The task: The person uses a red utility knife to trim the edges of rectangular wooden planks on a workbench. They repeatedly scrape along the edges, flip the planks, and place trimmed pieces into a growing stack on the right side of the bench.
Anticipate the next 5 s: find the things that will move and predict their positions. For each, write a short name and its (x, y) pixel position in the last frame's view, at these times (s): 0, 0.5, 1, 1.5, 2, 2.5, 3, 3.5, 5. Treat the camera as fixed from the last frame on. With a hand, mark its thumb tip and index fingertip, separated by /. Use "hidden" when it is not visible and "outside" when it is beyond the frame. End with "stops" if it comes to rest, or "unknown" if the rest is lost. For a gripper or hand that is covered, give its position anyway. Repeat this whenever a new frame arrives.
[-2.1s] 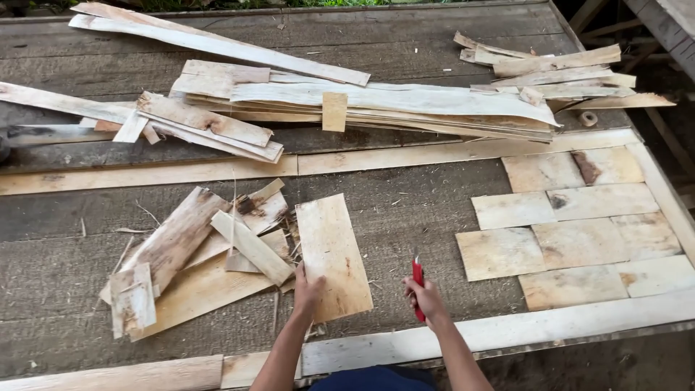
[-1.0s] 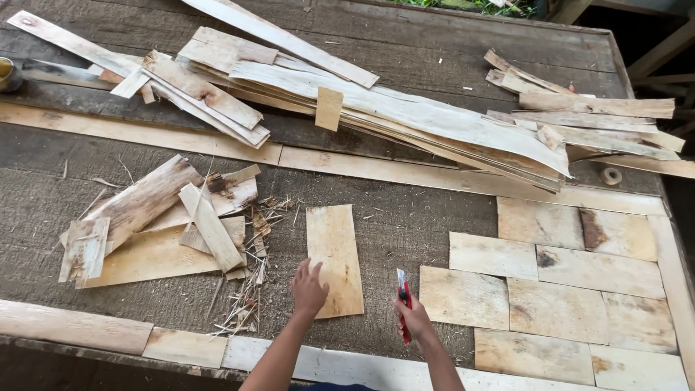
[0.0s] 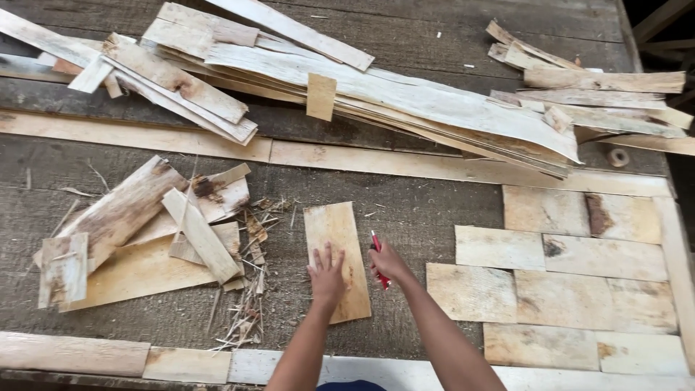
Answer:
red utility knife: (379, 260) (359, 232) (364, 256) (362, 268) (364, 274) (367, 287) (369, 294) (372, 305) (376, 332)
right hand: (369, 251)/(373, 255) (348, 240)/(357, 243) (351, 258)/(358, 264) (349, 279)/(356, 285) (351, 282)/(360, 287) (357, 291)/(365, 296) (359, 299)/(367, 304) (360, 313)/(367, 319) (371, 340)/(378, 343)

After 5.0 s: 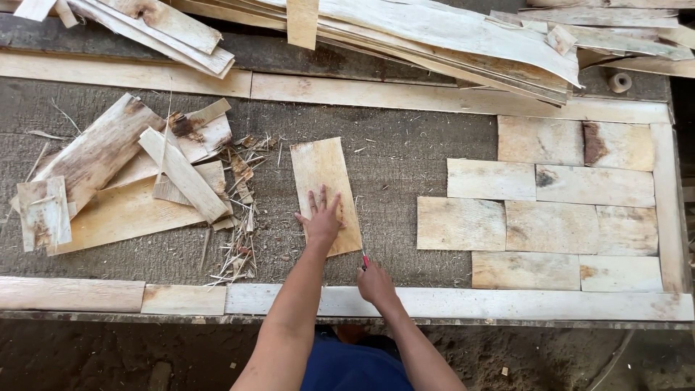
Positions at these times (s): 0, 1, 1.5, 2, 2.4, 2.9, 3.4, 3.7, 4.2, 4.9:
rectangular wooden veneer plank: (326, 197) (327, 202) (329, 192) (333, 165) (333, 157) (331, 156) (334, 158) (332, 163) (309, 151) (282, 146)
red utility knife: (366, 263) (389, 263) (385, 252) (395, 231) (395, 228) (394, 228) (391, 227) (387, 227) (395, 218) (462, 208)
left hand: (344, 226)/(339, 195) (325, 242)/(304, 231) (316, 226)/(312, 220) (314, 216)/(312, 207) (310, 208)/(306, 197) (307, 207)/(303, 196) (310, 208)/(306, 195) (308, 208)/(304, 197) (303, 204)/(300, 197) (279, 199)/(274, 191)
right hand: (361, 270)/(368, 273) (373, 257)/(372, 257) (368, 244)/(370, 241) (371, 224)/(376, 225) (375, 220)/(378, 220) (372, 221)/(375, 218) (376, 219)/(378, 219) (374, 215)/(376, 216) (394, 201)/(396, 204) (469, 195)/(469, 198)

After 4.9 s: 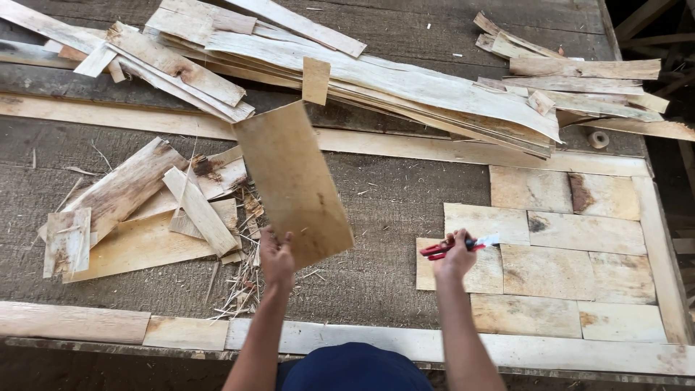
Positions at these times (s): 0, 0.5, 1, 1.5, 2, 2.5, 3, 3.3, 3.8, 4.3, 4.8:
rectangular wooden veneer plank: (293, 185) (318, 182) (317, 191) (322, 238) (329, 249) (347, 240) (374, 239) (378, 237) (356, 232) (347, 232) (397, 199)
red utility knife: (456, 247) (387, 252) (385, 254) (387, 258) (402, 267) (423, 279) (455, 270) (454, 268) (410, 256) (391, 255) (472, 232)
left hand: (287, 233)/(284, 224) (303, 231)/(298, 218) (302, 238)/(300, 226) (277, 265)/(280, 256) (283, 264)/(292, 259) (304, 276)/(310, 251) (330, 254)/(301, 215) (322, 233)/(315, 223) (351, 280)/(358, 286) (328, 277)/(346, 268) (339, 209)/(328, 190)
right hand: (463, 234)/(462, 237) (366, 244)/(367, 238) (367, 249)/(371, 244) (376, 241)/(370, 240) (390, 248)/(394, 245) (409, 263)/(408, 261) (441, 259)/(442, 255) (435, 262)/(441, 256) (402, 235)/(389, 237) (375, 247)/(377, 239) (461, 217)/(463, 215)

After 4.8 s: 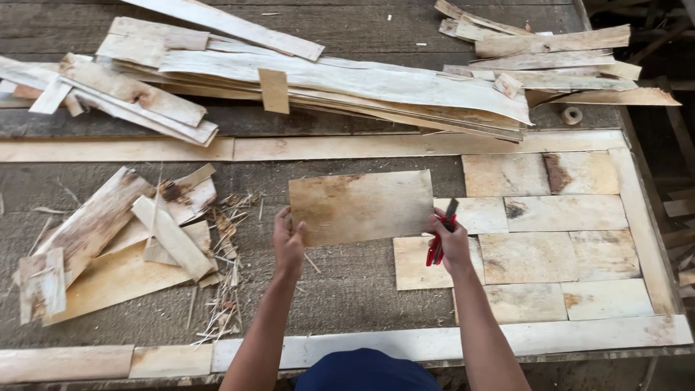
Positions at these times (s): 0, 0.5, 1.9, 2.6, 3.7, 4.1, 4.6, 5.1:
rectangular wooden veneer plank: (362, 207) (415, 192) (412, 181) (360, 224) (270, 251) (274, 248) (282, 252) (282, 249)
red utility knife: (442, 231) (485, 201) (481, 191) (432, 247) (331, 292) (327, 283) (334, 269) (316, 232)
left hand: (302, 225)/(290, 207) (386, 222)/(357, 193) (376, 209)/(360, 188) (317, 238)/(286, 241) (251, 250)/(248, 241) (253, 251)/(233, 232) (272, 259)/(259, 235) (294, 257)/(292, 226)
right hand: (429, 218)/(433, 214) (468, 197)/(472, 194) (465, 191)/(466, 186) (417, 240)/(421, 233) (304, 290)/(312, 279) (305, 278)/(312, 271) (317, 265)/(322, 266) (306, 228)/(310, 234)

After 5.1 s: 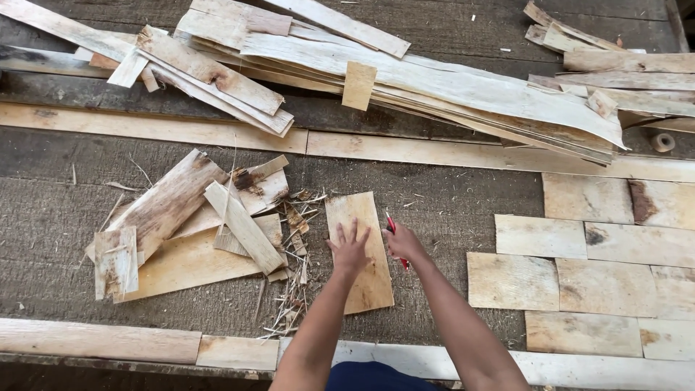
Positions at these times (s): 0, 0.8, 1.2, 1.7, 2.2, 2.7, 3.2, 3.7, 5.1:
rectangular wooden veneer plank: (359, 252) (360, 251) (360, 250) (358, 251) (357, 250) (360, 249) (362, 245) (356, 238) (354, 238)
red utility knife: (395, 238) (380, 213) (381, 226) (384, 249) (390, 266) (409, 264) (403, 262) (387, 227) (397, 274)
right hand: (386, 233)/(388, 240) (370, 221)/(380, 224) (372, 238)/(380, 239) (374, 260)/(386, 259) (381, 277)/(390, 279) (399, 255)/(403, 261) (390, 273)/(398, 266) (377, 235)/(384, 238) (384, 279)/(392, 285)

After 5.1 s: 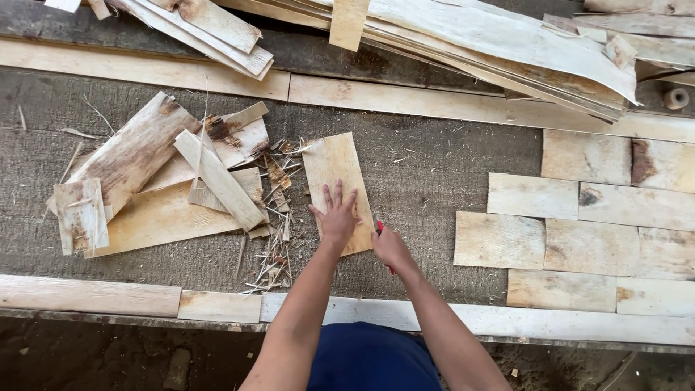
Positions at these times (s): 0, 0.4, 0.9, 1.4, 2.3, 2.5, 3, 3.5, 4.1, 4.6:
red utility knife: (382, 234) (375, 195) (366, 175) (364, 177) (371, 214) (372, 217) (376, 230) (380, 241) (390, 218) (374, 205)
right hand: (369, 239)/(376, 244) (363, 200)/(372, 208) (355, 186)/(364, 193) (352, 190)/(361, 192) (360, 225)/(370, 228) (363, 226)/(372, 229) (364, 242)/(372, 245) (372, 248)/(377, 255) (378, 216)/(383, 226) (366, 215)/(375, 220)

